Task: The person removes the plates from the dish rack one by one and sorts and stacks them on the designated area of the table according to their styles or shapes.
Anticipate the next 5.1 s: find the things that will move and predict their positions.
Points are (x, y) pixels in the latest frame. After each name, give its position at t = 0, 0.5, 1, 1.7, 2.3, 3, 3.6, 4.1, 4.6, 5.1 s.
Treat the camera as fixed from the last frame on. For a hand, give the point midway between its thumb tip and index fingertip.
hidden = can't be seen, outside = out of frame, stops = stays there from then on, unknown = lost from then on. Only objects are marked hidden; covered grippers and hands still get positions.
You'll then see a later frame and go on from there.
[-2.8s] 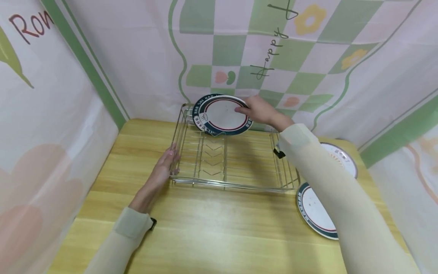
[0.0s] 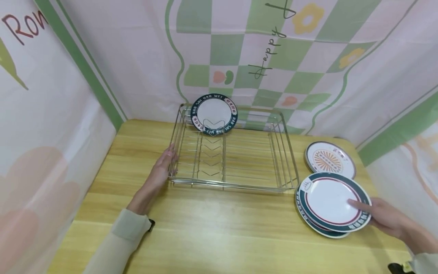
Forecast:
large white plate with green rim and red ring: hidden hidden hidden (320, 205) (317, 204) (316, 204) (310, 205) stops

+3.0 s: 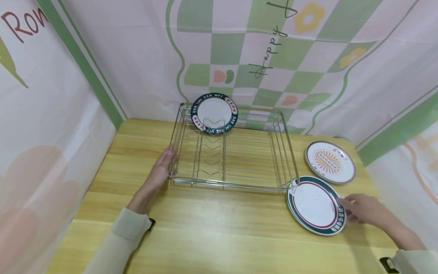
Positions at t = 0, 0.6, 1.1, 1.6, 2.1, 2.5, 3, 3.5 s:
small white plate with lettered green rim: (215, 114) (215, 114) (215, 114) (215, 114) (214, 113) (214, 117) (214, 116) (221, 105)
right hand: (349, 200) (334, 151) (280, 113) (256, 102) (240, 107) (236, 114) (235, 115) (244, 103)

